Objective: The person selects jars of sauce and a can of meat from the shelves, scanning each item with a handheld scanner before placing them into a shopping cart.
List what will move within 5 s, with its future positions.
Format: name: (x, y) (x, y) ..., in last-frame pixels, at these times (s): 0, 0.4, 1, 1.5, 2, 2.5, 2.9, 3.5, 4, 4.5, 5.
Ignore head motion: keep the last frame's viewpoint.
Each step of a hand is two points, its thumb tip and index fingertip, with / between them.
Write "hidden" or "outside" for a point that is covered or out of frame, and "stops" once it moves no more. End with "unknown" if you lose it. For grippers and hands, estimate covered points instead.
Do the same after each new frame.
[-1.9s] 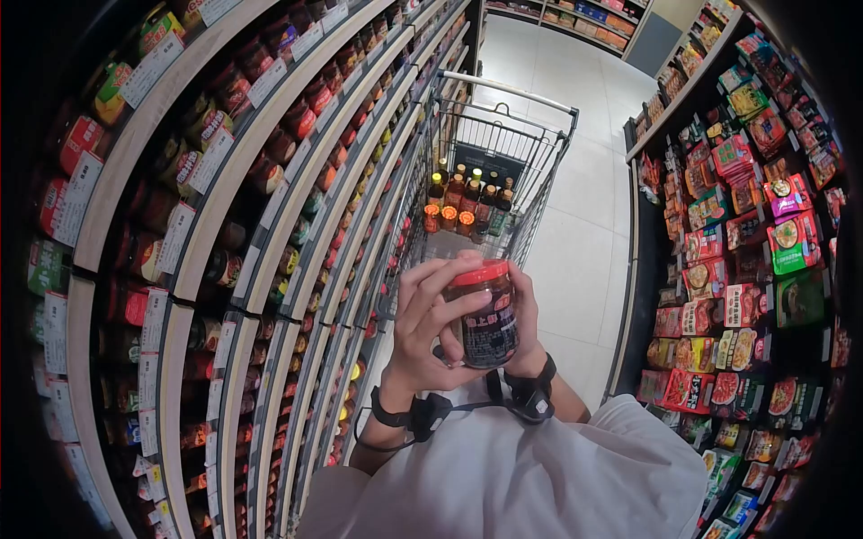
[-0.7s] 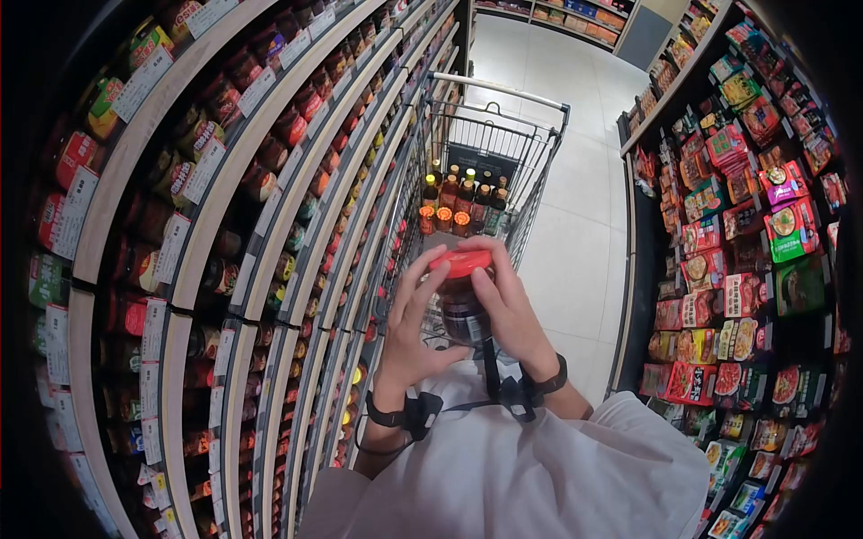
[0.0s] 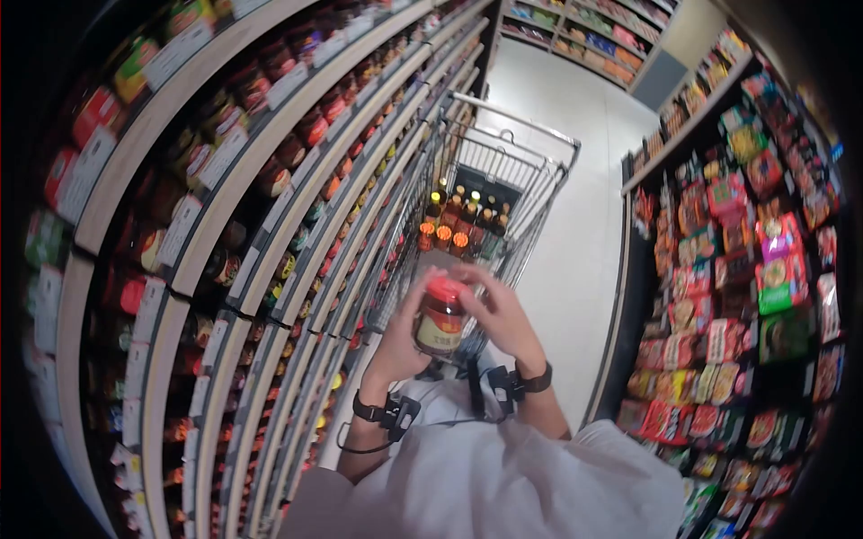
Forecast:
dark sauce jar with red lid: (441, 317) (441, 336) (428, 247) (417, 225) (473, 174) stops
left hand: (441, 345)/(432, 269) (440, 358)/(452, 309) (420, 327)/(416, 332) (418, 322)/(417, 325) (419, 328)/(415, 329) (423, 330)/(418, 331) (424, 328)/(421, 330) (444, 311)/(440, 312) (434, 279)/(436, 275) (329, 171)/(322, 159) (305, 149)/(280, 155)
right hand: (463, 292)/(460, 272) (454, 325)/(466, 327) (430, 269)/(447, 254) (414, 251)/(427, 238) (429, 263)/(428, 265) (469, 328)/(473, 319) (473, 326)/(477, 318) (486, 303)/(489, 297) (498, 278)/(497, 275) (501, 255)/(499, 254) (510, 265)/(510, 263)

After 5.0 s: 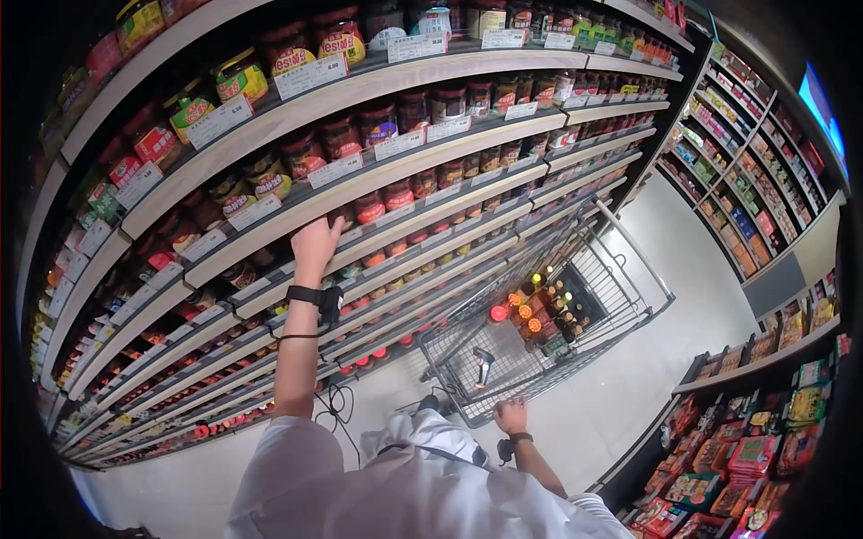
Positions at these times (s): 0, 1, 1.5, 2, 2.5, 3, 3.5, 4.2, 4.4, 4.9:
chili sauce jar with cream label: hidden (340, 231) (444, 282) (542, 372) (547, 380) (558, 393) (562, 386) (557, 374) (553, 373) (546, 363)
left hand: (342, 220)/(322, 210) (345, 247)/(346, 231) (437, 282)/(431, 249) (480, 394)/(520, 311) (515, 409)/(540, 324) (526, 424)/(561, 339) (527, 417)/(563, 335) (521, 404)/(573, 338) (521, 405)/(572, 341) (513, 398)/(562, 351)
right hand: (494, 412)/(496, 409) (495, 417)/(497, 415) (484, 348)/(498, 307) (494, 423)/(591, 339) (519, 428)/(591, 351) (530, 449)/(588, 355) (541, 444)/(589, 346) (532, 421)/(594, 338) (532, 423)/(576, 337) (526, 410)/(576, 335)

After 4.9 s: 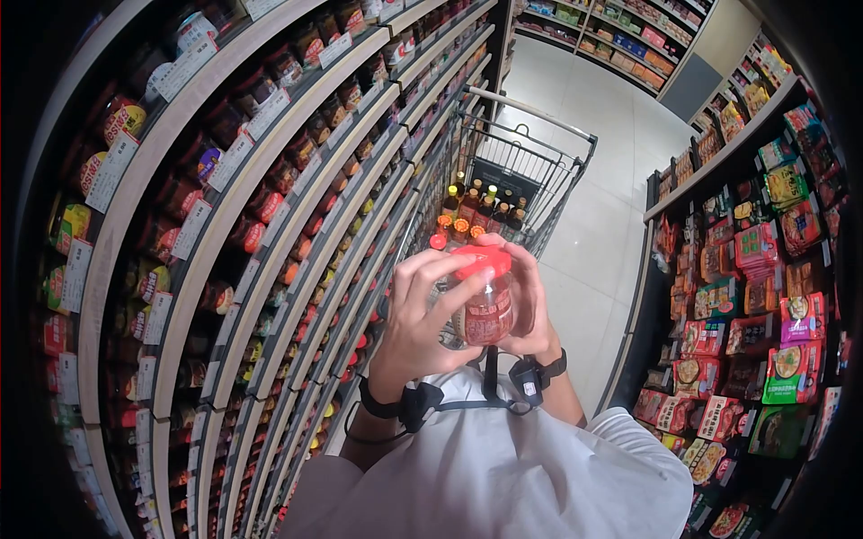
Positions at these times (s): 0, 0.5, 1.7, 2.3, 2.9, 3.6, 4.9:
chili sauce jar with cream label: (483, 296) (441, 303) (470, 234) (455, 235) stops
chili sauce jar with red label: hidden hidden hidden hidden hidden (266, 199) (305, 228)
left hand: (477, 338)/(493, 273) (450, 349)/(418, 250) (396, 320)/(379, 322) (393, 315)/(383, 315) (395, 317)/(381, 320) (414, 351)/(408, 345) (352, 316)/(335, 298)
right hand: (497, 343)/(503, 241) (469, 361)/(461, 246) (460, 241)/(474, 230) (450, 241)/(458, 226) (488, 268)/(483, 268) (259, 206)/(267, 194) (313, 248)/(311, 194)

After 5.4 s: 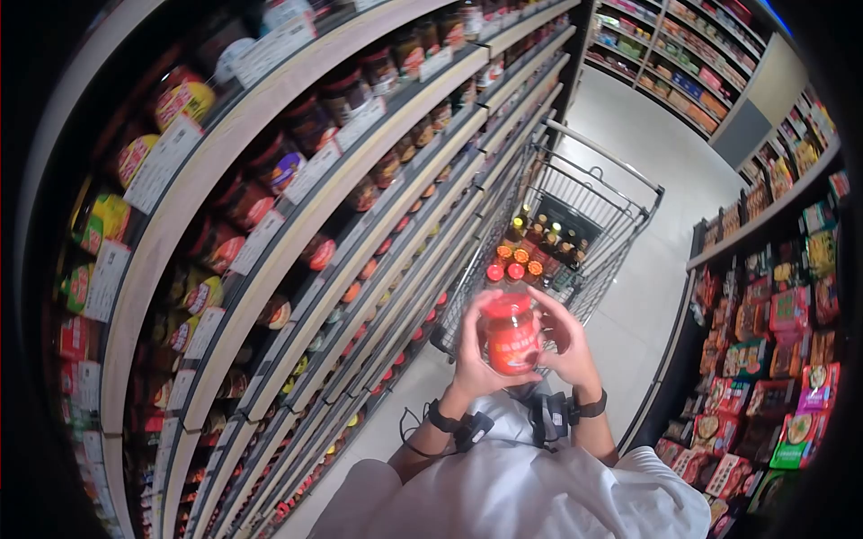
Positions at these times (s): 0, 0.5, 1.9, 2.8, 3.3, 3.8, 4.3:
chili sauce jar with red label: (512, 333) (557, 350) (530, 363) (520, 339) (538, 336) (526, 335) (550, 352)
left hand: (540, 377)/(490, 296) (558, 404)/(546, 296) (532, 406)/(520, 315) (535, 380)/(502, 287) (549, 379)/(522, 272) (540, 383)/(503, 267) (558, 407)/(534, 281)
right hand: (523, 369)/(532, 290) (553, 403)/(587, 302) (527, 407)/(556, 315) unknown

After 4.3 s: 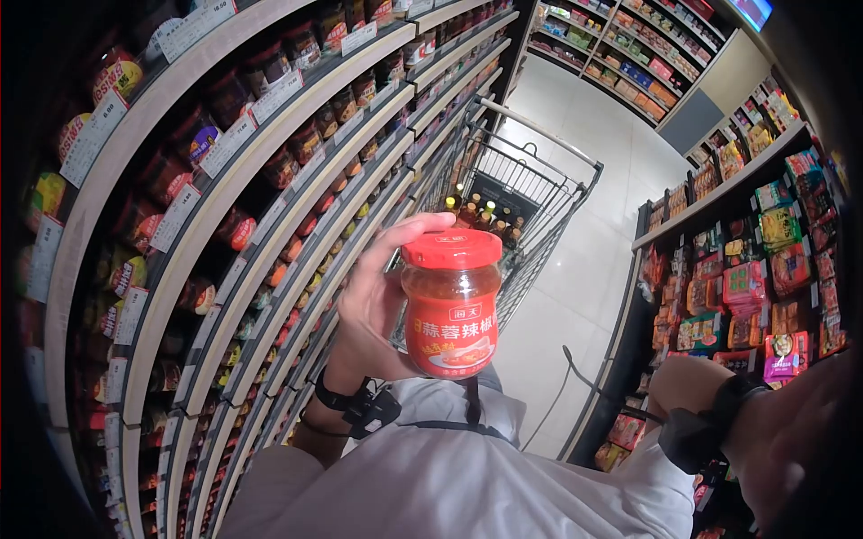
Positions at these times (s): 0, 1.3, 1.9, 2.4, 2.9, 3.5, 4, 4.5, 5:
chili sauce jar with red label: (452, 302) (492, 305) (494, 300) (492, 303) (492, 300) (469, 304) (469, 326) (479, 268) (479, 273)
left hand: (474, 371)/(421, 217) (496, 351)/(494, 247) (488, 352)/(485, 227) (490, 346)/(481, 246) (488, 352)/(483, 238) (461, 364)/(466, 246) (443, 343)/(447, 324) (419, 349)/(418, 348) (421, 357)/(418, 352)

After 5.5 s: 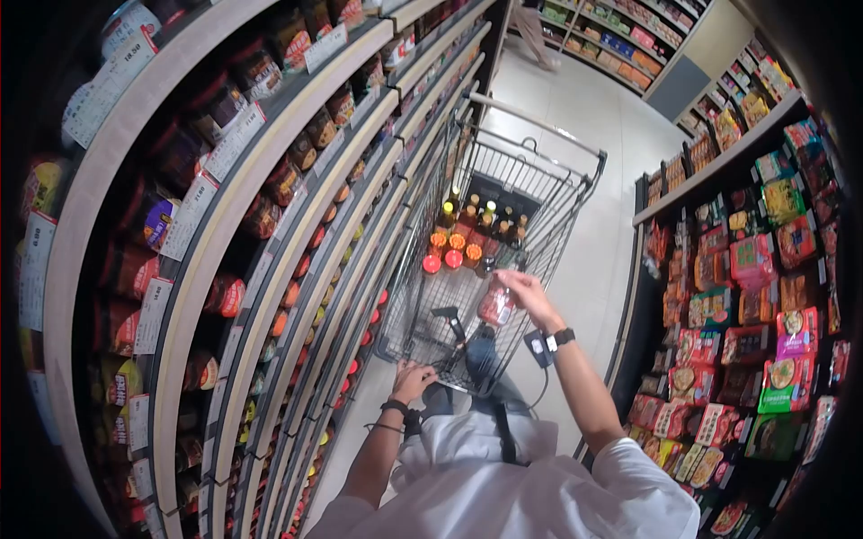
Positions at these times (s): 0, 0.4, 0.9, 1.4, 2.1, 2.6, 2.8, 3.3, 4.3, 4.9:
chili sauce jar with red label: (498, 300) (484, 287) (470, 285) (467, 277) (475, 261) stops
left hand: (436, 379)/(432, 378) (443, 363)/(434, 370) (432, 351)/(431, 357) (431, 353)/(430, 358) (432, 353)/(430, 358) (420, 372)/(415, 361) (415, 394)/(403, 365) (452, 369)/(437, 357) (473, 361)/(457, 351) (481, 354)/(469, 343)
right hand: (502, 275)/(495, 278) (474, 278)/(492, 265) (480, 271)/(473, 284) (471, 265)/(489, 285) (495, 285)/(490, 288) (511, 332)/(513, 324) (540, 285)/(545, 267) (556, 265)/(560, 251) (560, 247)/(565, 230) (560, 243)/(566, 222)

